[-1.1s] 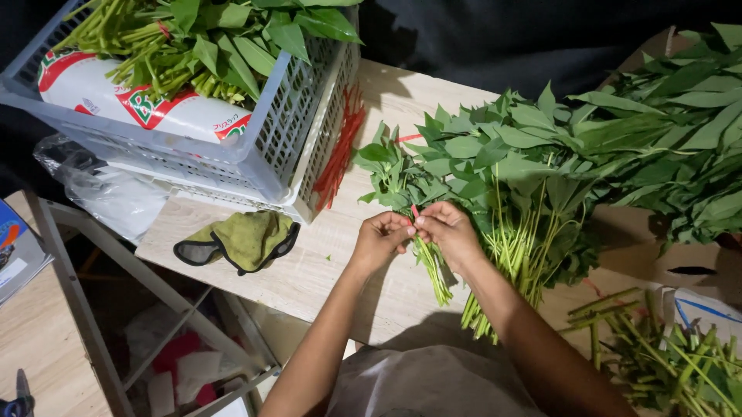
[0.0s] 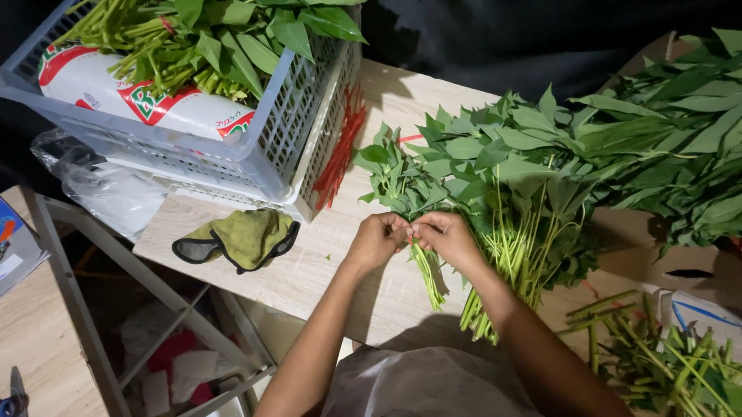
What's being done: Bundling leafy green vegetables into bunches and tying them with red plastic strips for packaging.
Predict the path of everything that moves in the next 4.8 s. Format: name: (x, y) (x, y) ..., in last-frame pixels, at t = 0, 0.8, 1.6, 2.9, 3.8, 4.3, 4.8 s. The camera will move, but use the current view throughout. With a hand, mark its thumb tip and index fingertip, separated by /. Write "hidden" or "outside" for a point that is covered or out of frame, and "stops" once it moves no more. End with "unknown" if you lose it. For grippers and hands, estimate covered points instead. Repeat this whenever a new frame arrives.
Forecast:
small bunch of leafy greens: (407, 203) (407, 204) (407, 204) (421, 133) outside outside outside
red plastic tie strip: (410, 231) (414, 232) (412, 228) (389, 196) hidden hidden hidden
left hand: (408, 233)/(410, 233) (410, 228)/(413, 229) (394, 234)/(395, 234) (397, 186)/(392, 153) outside (171, 19)/(172, 22) (167, 13)/(170, 20)
right hand: (420, 230)/(417, 226) (418, 241)/(414, 233) (436, 223)/(435, 218) (456, 113)/(464, 119) outside outside outside

